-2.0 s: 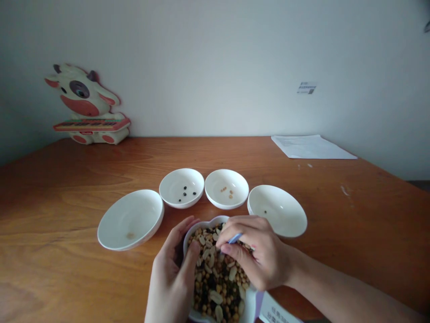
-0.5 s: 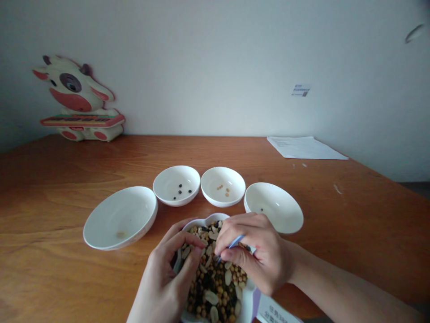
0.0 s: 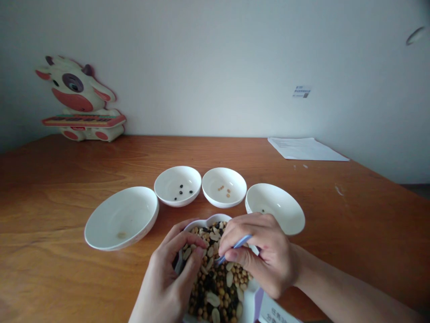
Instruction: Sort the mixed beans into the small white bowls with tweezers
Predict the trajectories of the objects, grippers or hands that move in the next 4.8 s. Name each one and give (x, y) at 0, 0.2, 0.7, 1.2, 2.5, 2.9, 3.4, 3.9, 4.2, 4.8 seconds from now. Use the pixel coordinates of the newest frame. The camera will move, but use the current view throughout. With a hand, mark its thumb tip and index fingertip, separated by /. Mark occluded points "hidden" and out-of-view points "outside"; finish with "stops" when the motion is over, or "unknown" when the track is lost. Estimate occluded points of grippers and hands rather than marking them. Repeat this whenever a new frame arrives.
light blue tweezers: (234, 249) (262, 213) (272, 185) (260, 235) (234, 257) (234, 256) (234, 257) (238, 254) stops
small green mung bean: (216, 264) (233, 230) (267, 206) hidden hidden hidden hidden hidden hidden hidden
left hand: (205, 242)/(207, 252) (203, 245)/(205, 248) (205, 244)/(203, 246) (205, 243)/(206, 248) (206, 241)/(208, 241) stops
right hand: (228, 255)/(220, 261) (256, 213)/(249, 221) (267, 181)/(267, 190) (257, 236)/(250, 244) (226, 267)/(223, 275) (226, 266)/(224, 274) (226, 263)/(223, 271) (231, 264)/(227, 272) (229, 266)/(226, 274) (231, 259)/(228, 270)

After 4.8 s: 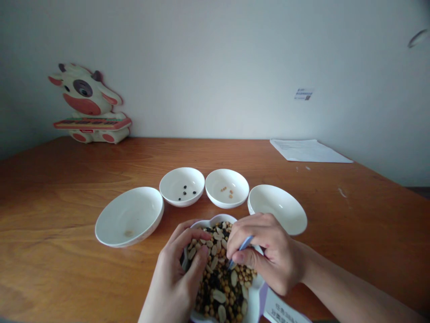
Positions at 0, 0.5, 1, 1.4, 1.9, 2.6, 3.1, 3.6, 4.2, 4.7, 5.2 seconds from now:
light blue tweezers: (241, 250) (237, 249) (237, 248) (236, 248) (237, 246) (235, 247) (234, 247) (244, 237) (278, 184) (247, 253) (243, 237)
small green mung bean: hidden hidden hidden hidden hidden hidden hidden (224, 254) (269, 203) hidden hidden
left hand: (210, 242)/(211, 242) (209, 242)/(211, 243) (207, 239)/(209, 225) (205, 238)/(205, 224) (202, 236)/(200, 223) (202, 237)/(199, 223) (202, 237)/(199, 222) (202, 235)/(199, 222) (201, 234)/(199, 221) (202, 237)/(198, 223) (204, 238)/(202, 225)
right hand: (235, 256)/(232, 266) (230, 254)/(226, 264) (230, 253)/(226, 263) (227, 255)/(225, 264) (229, 252)/(226, 261) (226, 253)/(224, 258) (225, 253)/(222, 261) (240, 238)/(232, 245) (272, 182)/(272, 189) (239, 262)/(237, 271) (235, 241)/(231, 248)

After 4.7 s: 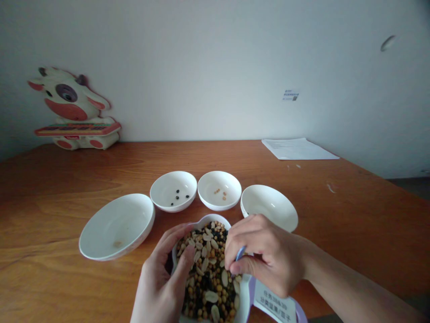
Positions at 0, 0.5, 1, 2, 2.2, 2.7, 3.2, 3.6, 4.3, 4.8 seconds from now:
light blue tweezers: (239, 257) (234, 241) (232, 241) (236, 234) (252, 212) (264, 189) (248, 223) (234, 236) (232, 239) (231, 240)
small green mung bean: hidden hidden hidden (218, 245) (228, 226) (256, 206) hidden hidden (249, 208) (249, 208)
right hand: (230, 267)/(229, 276) (226, 246)/(222, 253) (224, 247)/(221, 254) (232, 234)/(225, 241) (246, 212)/(241, 220) (257, 188)/(259, 196) (237, 227)/(229, 231) (227, 238)/(223, 246) (227, 241)/(224, 251) (224, 243)/(223, 252)

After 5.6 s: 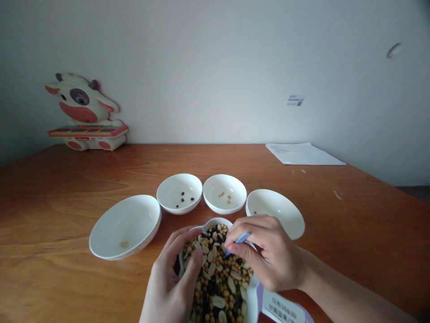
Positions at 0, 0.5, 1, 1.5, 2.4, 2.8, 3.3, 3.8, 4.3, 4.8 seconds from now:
light blue tweezers: (237, 243) (272, 203) (265, 195) (262, 195) (236, 238) (236, 237) (235, 236) (235, 235) (252, 220) (272, 191)
small green mung bean: (224, 257) (244, 216) (256, 210) (263, 222) stops
small green mung bean: hidden hidden hidden hidden hidden hidden hidden hidden (230, 228) (261, 209)
right hand: (232, 243)/(230, 254) (265, 202)/(258, 208) (260, 191)/(259, 199) (258, 191)/(257, 201) (231, 237)/(227, 247) (233, 237)/(229, 249) (231, 235)/(227, 245) (230, 236)/(226, 244) (246, 219)/(240, 226) (267, 187)/(266, 195)

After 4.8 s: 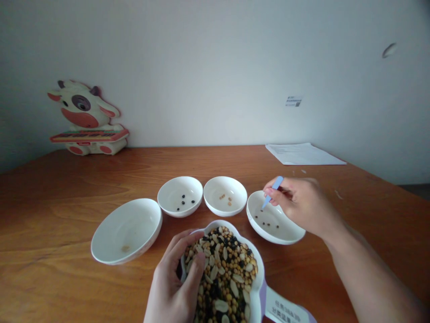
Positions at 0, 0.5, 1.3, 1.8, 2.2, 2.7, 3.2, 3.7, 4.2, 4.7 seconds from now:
light blue tweezers: (272, 192) (257, 243) (233, 247) (235, 243) (239, 242) (238, 240) (237, 239) (239, 238) (285, 183) (269, 192)
small green mung bean: (262, 211) hidden hidden hidden hidden hidden hidden hidden (264, 221) (264, 221)
small green mung bean: hidden hidden hidden hidden hidden hidden hidden (225, 253) (261, 198) (268, 217)
right hand: (268, 189)/(266, 196) (252, 243)/(248, 254) (224, 252)/(220, 259) (229, 245)/(223, 254) (237, 241)/(231, 252) (235, 240)/(232, 251) (233, 239)/(230, 251) (235, 236)/(230, 247) (277, 181)/(274, 187) (264, 188)/(263, 197)

